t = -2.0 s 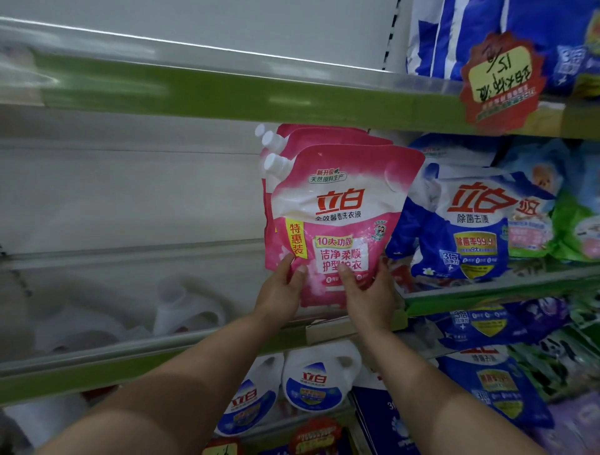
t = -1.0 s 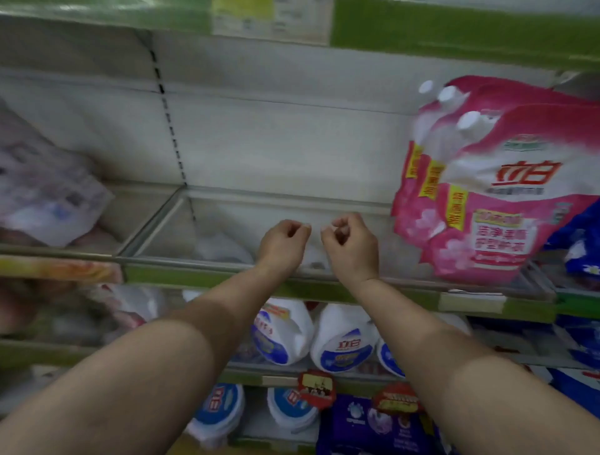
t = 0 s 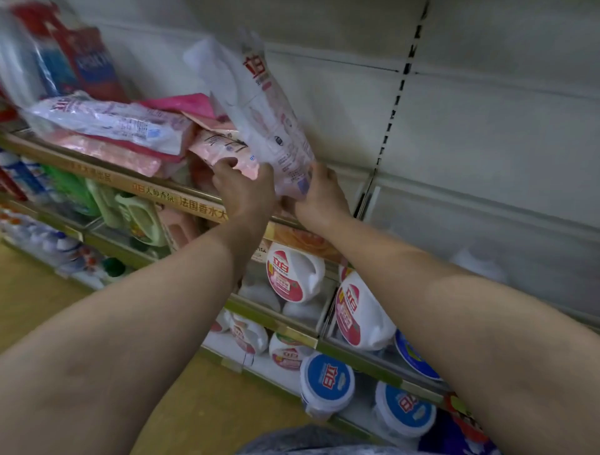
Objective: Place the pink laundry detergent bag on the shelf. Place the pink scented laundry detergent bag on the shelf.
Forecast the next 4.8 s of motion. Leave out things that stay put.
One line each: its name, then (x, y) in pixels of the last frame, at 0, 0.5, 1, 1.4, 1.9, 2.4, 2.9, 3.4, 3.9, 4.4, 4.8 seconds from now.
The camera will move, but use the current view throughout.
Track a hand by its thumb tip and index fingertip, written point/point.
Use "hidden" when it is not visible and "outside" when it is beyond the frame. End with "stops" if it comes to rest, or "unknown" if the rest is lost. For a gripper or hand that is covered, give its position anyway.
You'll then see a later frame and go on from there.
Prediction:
pink and white detergent pouch: (262, 117) (291, 104) (350, 114) (405, 134) (524, 150) outside outside outside outside outside (496, 181)
left hand: (265, 161)/(241, 161) (323, 154)/(319, 163) (346, 164)/(340, 162) (348, 169)/(319, 161) (437, 185)/(425, 186) (544, 192)/(524, 199) (585, 185)/(560, 191) (584, 179)/(553, 185) outside/(541, 192) (555, 195)/(506, 194) (505, 188)/(472, 188)
right hand: (276, 196)/(306, 162) (310, 160)/(319, 163) (354, 172)/(351, 172) (413, 182)/(409, 184) (503, 201)/(482, 215) outside/(599, 217) outside outside outside outside (537, 209)/(554, 206)

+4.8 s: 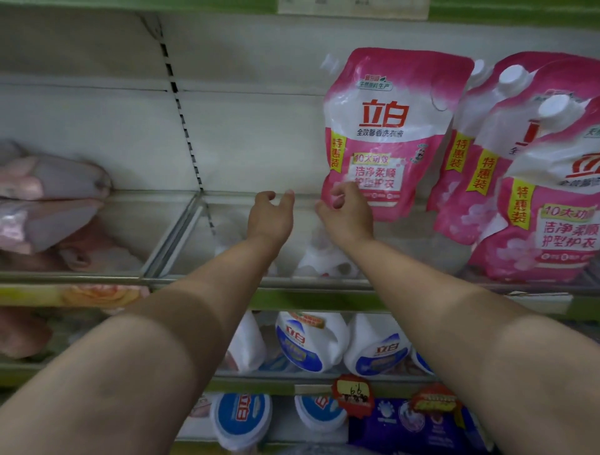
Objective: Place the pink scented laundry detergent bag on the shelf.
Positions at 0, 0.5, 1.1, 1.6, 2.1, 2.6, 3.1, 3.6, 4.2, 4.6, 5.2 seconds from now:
peach floral scented detergent pouch: (54, 178) (54, 178) (54, 178) (54, 178) (49, 179) (48, 181) (108, 187) (166, 196) (186, 198) (199, 203) (203, 190)
left hand: (287, 186)/(273, 191) (146, 189)/(139, 192) (26, 208)/(36, 213) outside (14, 220)/outside (13, 223)/outside (20, 212)/outside (109, 218)/(102, 162) (124, 194)/(139, 189) (137, 203)/(146, 181) (179, 244)/(175, 244)
right hand: (318, 199)/(330, 193) (174, 207)/(200, 194) (38, 219)/(75, 193) outside/(26, 177) (9, 190)/(20, 157) (23, 180)/(28, 173) (103, 185)/(104, 176) (151, 204)/(153, 196) (134, 221)/(138, 152) (163, 201)/(166, 196) (200, 172)/(201, 182)

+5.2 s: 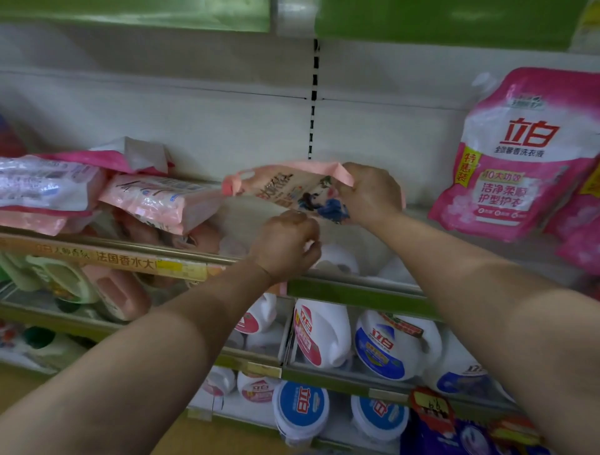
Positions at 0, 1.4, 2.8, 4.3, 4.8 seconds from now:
peach floral scented detergent pouch: (309, 190) (380, 170) (378, 170) (368, 150) (371, 146)
left hand: (317, 240)/(310, 240) (364, 198)/(340, 183) (352, 249)/(332, 210) (350, 201)/(328, 180) (345, 208)/(325, 193)
right hand: (342, 177)/(338, 186) (400, 195)/(391, 193) (380, 254)/(401, 219) (376, 208)/(394, 200) (376, 214)/(390, 212)

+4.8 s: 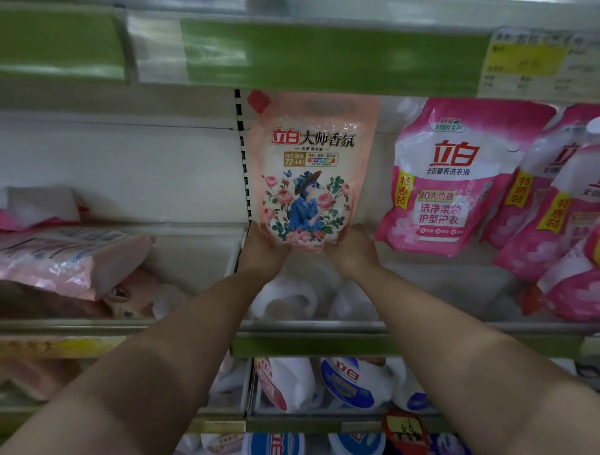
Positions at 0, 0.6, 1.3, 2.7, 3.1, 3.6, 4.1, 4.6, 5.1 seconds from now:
peach floral scented detergent pouch: (73, 260) (73, 260) (57, 256) (116, 259) (144, 262) (153, 217) (264, 192) (291, 191) (317, 190)
left hand: (290, 242)/(268, 226) (213, 247)/(215, 253) outside/(3, 290) (68, 242)/(93, 259) (116, 259)/(126, 252) (164, 206)/(158, 214) (196, 219)/(175, 217) (267, 255)/(248, 236) (295, 246)/(269, 219)
right hand: (324, 243)/(338, 238) (241, 243)/(258, 226) (19, 290)/(31, 240) (157, 281)/(136, 246) (157, 303)/(166, 240) (196, 238)/(196, 235) (279, 219)/(278, 221) (316, 211)/(310, 217) (320, 282)/(333, 244)

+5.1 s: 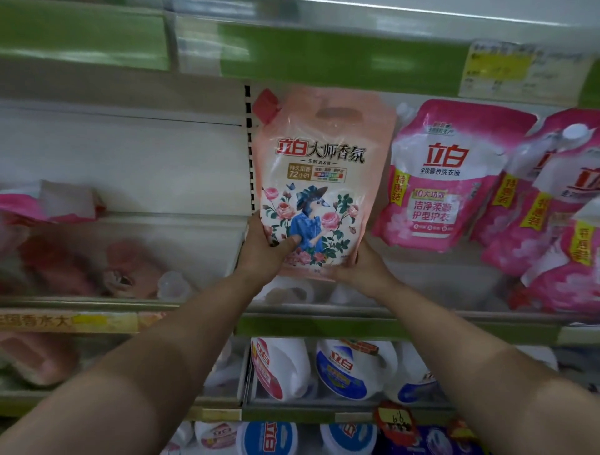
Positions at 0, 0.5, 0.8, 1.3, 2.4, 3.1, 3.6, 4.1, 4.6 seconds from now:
pink and white detergent pouch: (47, 203) (47, 203) (47, 203) (47, 203) (47, 203) (47, 203) (47, 203) (47, 203) (28, 204)
left hand: (297, 235)/(273, 210) (294, 256)/(268, 209) (293, 255)/(270, 213) (293, 248)/(274, 219) (195, 240)/(183, 231) (42, 267)/(37, 266) (1, 281)/outside outside outside
right hand: (319, 269)/(332, 236) (319, 255)/(339, 239) (318, 254)/(340, 239) (320, 258)/(339, 238) (204, 255)/(224, 232) (77, 278)/(103, 244) (45, 280)/(69, 237) outside/(21, 190) (2, 208)/outside

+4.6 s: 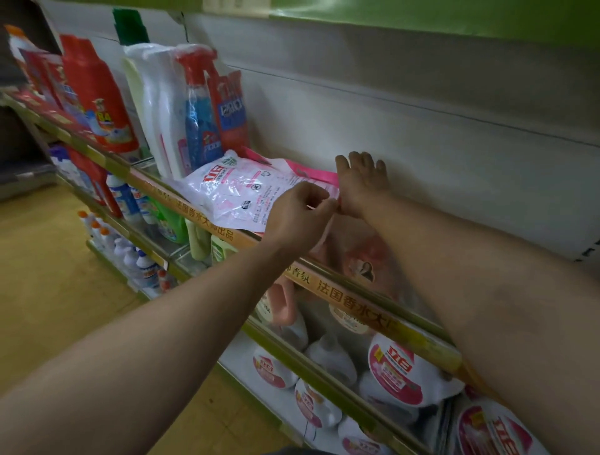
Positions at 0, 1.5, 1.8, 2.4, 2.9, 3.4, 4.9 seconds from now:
pink and white detergent pouch: (309, 175) (489, 185) (542, 209) (514, 213) (521, 221) (526, 220) outside
left hand: (331, 193)/(331, 196) (503, 237)/(465, 218) (531, 230)/(498, 211) (522, 301)/(481, 264) (552, 323)/(511, 278) (547, 222)/(546, 235) outside
right hand: (338, 187)/(341, 162) (567, 264)/(539, 253) (574, 308)/(575, 291) (561, 327)/(587, 299) (585, 354)/(590, 322) outside unknown

